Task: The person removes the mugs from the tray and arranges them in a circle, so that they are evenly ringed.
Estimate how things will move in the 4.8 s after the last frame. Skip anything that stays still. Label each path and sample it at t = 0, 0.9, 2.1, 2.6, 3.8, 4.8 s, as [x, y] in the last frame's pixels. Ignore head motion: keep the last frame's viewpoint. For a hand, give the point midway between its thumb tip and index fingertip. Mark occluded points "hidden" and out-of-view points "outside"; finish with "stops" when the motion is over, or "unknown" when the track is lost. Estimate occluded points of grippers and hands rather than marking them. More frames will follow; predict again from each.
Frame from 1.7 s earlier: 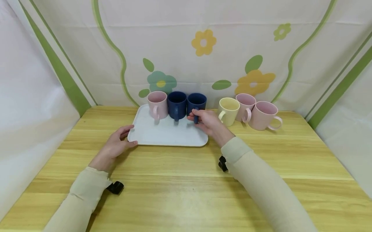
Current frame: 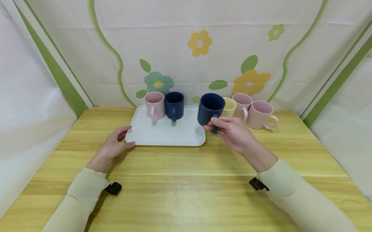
dark blue mug: [210, 109] [244, 121] [259, 131] [261, 130] [258, 129] [255, 129]
right hand: [211, 121] [246, 134] [265, 140] [268, 140] [270, 140] [270, 122]

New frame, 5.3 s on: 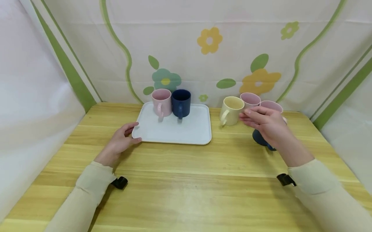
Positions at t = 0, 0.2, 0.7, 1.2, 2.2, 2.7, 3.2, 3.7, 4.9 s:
dark blue mug: [181, 103] [181, 103] [181, 103] [181, 103] [181, 103] [181, 103] [180, 107] [180, 108] [197, 109]
right hand: [245, 112] [232, 110] [213, 110] [196, 110] [181, 111] [177, 112] [177, 115] [179, 116] [198, 121]

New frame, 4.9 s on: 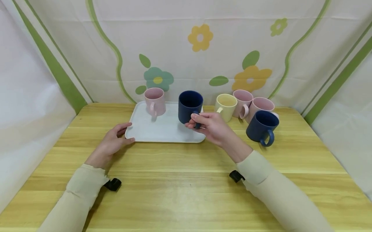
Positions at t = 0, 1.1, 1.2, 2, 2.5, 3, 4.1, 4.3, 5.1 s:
dark blue mug: [190, 107] [216, 117] [217, 118] [229, 125] [231, 125] [231, 124] stops
right hand: [191, 119] [219, 129] [221, 131] [232, 133] [235, 134] [236, 133] [238, 129] [244, 127] [243, 114]

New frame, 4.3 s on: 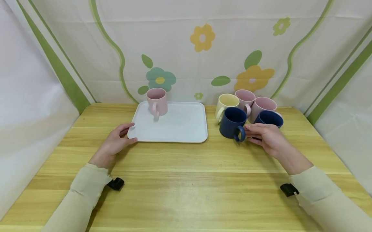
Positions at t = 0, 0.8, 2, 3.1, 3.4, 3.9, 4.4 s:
right hand: [246, 127] [245, 114] [184, 108] [159, 109] [156, 110] [150, 109] [153, 111]

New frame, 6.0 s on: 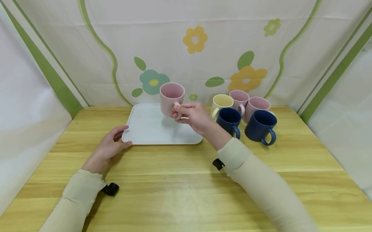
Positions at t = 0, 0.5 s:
pink mug: [172, 99] [189, 99]
right hand: [173, 108] [191, 108]

